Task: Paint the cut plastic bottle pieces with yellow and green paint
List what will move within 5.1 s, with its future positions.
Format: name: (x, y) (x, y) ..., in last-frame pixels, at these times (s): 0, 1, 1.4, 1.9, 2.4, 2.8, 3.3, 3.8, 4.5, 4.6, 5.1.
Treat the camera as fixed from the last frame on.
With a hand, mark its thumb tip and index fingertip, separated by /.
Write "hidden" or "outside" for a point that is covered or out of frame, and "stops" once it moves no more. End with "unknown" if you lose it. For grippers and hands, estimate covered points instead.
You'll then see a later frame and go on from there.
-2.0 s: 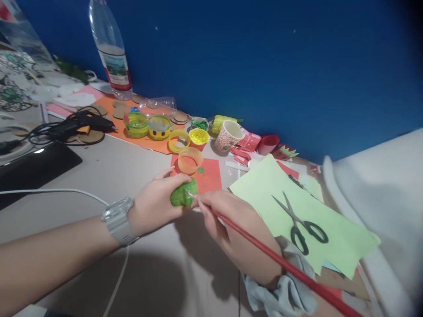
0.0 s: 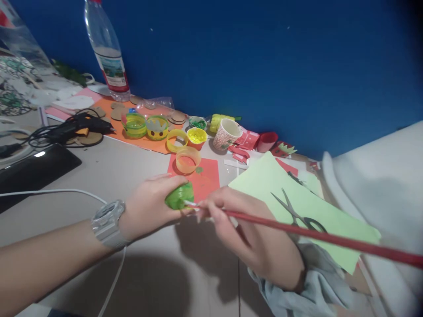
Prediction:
long red paintbrush: (301, 232) (296, 241) (294, 262) (289, 241) (281, 209) (278, 230) (303, 165) (333, 175) (320, 166) (299, 164) (277, 169)
left hand: (190, 202)/(187, 189) (187, 200)/(187, 188) (186, 200)/(188, 187) (191, 201)/(188, 187) (188, 199)/(189, 187) (187, 201)/(188, 187) (193, 207)/(187, 179) (192, 202)/(185, 178) (187, 201)/(182, 178) stops
right hand: (207, 206)/(202, 220) (196, 209)/(192, 222) (194, 213)/(195, 229) (193, 209)/(191, 228) (197, 203)/(191, 212) (192, 210)/(187, 221) (219, 176)/(215, 193) (227, 175)/(219, 191) (231, 170)/(225, 187) (237, 165)/(228, 181) (229, 168)/(224, 184)

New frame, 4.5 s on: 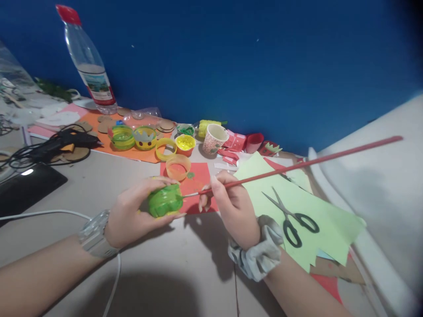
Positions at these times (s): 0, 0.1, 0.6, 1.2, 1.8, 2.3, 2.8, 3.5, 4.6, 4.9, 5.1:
green and yellow painted bottle bottom: (165, 201) (165, 201) (164, 201) (168, 195) stops
long red paintbrush: (290, 168) (273, 168) (256, 172) (252, 173) (248, 170) (231, 172) (254, 170) (246, 172) (244, 176) (247, 176) (243, 173)
left hand: (176, 210)/(169, 188) (176, 211)/(168, 187) (175, 212)/(167, 189) (184, 201)/(174, 185) (186, 201)/(174, 187) (184, 201)/(173, 184) (185, 206)/(176, 186) stops
right hand: (213, 177)/(210, 194) (219, 172)/(213, 188) (212, 175)/(209, 191) (214, 166)/(211, 175) (212, 167)/(211, 176) (223, 163)/(220, 175) (212, 173)/(208, 189) (213, 172)/(208, 187) (216, 172)/(211, 184) (216, 173)/(212, 186) (210, 174)/(209, 188)

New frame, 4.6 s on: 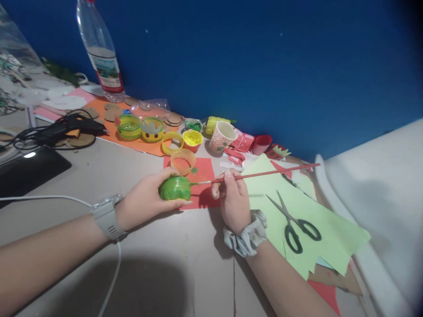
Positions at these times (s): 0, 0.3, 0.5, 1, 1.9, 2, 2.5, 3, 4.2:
long red paintbrush: (254, 175) (257, 176) (253, 173) (258, 177) (259, 181) (257, 181) (290, 182) (241, 174) (268, 192)
right hand: (224, 169)/(218, 181) (224, 170)/(219, 183) (218, 171)/(215, 185) (223, 170)/(216, 180) (225, 171)/(218, 182) (219, 173)/(212, 185) (223, 172)/(213, 186) (230, 165)/(222, 179) (217, 182)/(208, 191)

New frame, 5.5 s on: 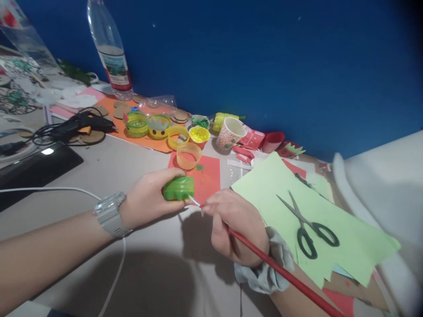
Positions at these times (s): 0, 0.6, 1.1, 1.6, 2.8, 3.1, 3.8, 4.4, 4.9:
long red paintbrush: (264, 256) (253, 257) (268, 250) (284, 241) (310, 184) (320, 194) (306, 200) (308, 186) (270, 169)
right hand: (213, 212)/(203, 221) (211, 216)/(203, 225) (205, 207)/(202, 216) (208, 201)/(203, 211) (230, 178)/(222, 189) (224, 182)/(217, 192) (222, 184)/(214, 192) (243, 164)/(234, 170) (229, 161)/(224, 171)

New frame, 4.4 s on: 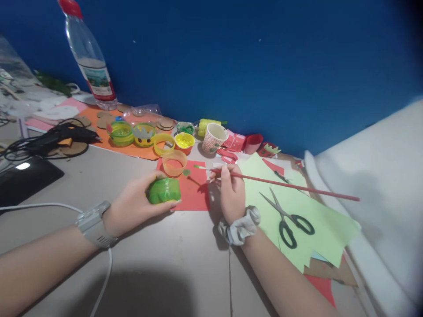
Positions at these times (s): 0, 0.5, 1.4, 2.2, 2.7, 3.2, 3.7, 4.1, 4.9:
long red paintbrush: (276, 183) (247, 170) (246, 170) (248, 177) (257, 182) (262, 182) (259, 185) (258, 188) (257, 178)
right hand: (223, 167)/(216, 173) (212, 165)/(208, 174) (214, 164)/(211, 173) (207, 174)/(203, 187) (200, 180)/(197, 192) (200, 180)/(199, 193) (203, 179)/(200, 192) (202, 180)/(199, 191) (204, 176)/(203, 189)

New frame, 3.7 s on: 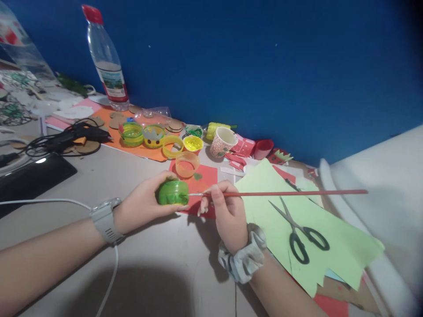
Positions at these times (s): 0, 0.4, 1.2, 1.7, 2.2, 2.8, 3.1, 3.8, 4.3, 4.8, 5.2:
long red paintbrush: (274, 194) (273, 197) (271, 187) (271, 188) (303, 233) (288, 249) (236, 249) (268, 257) (234, 244) (271, 239) (279, 189)
left hand: (188, 204)/(179, 182) (187, 204)/(179, 182) (187, 207)/(179, 183) (179, 212)/(174, 184) (169, 173)/(180, 179) unknown
right hand: (213, 184)/(209, 197) (212, 185)/(208, 196) (214, 180)/(212, 194) (226, 175)/(221, 185) (225, 193)/(221, 199) (208, 219)/(205, 224) (200, 220)/(194, 216) (205, 234)/(196, 236) (203, 229)/(194, 222) (220, 221)/(209, 236) (233, 176)/(226, 189)

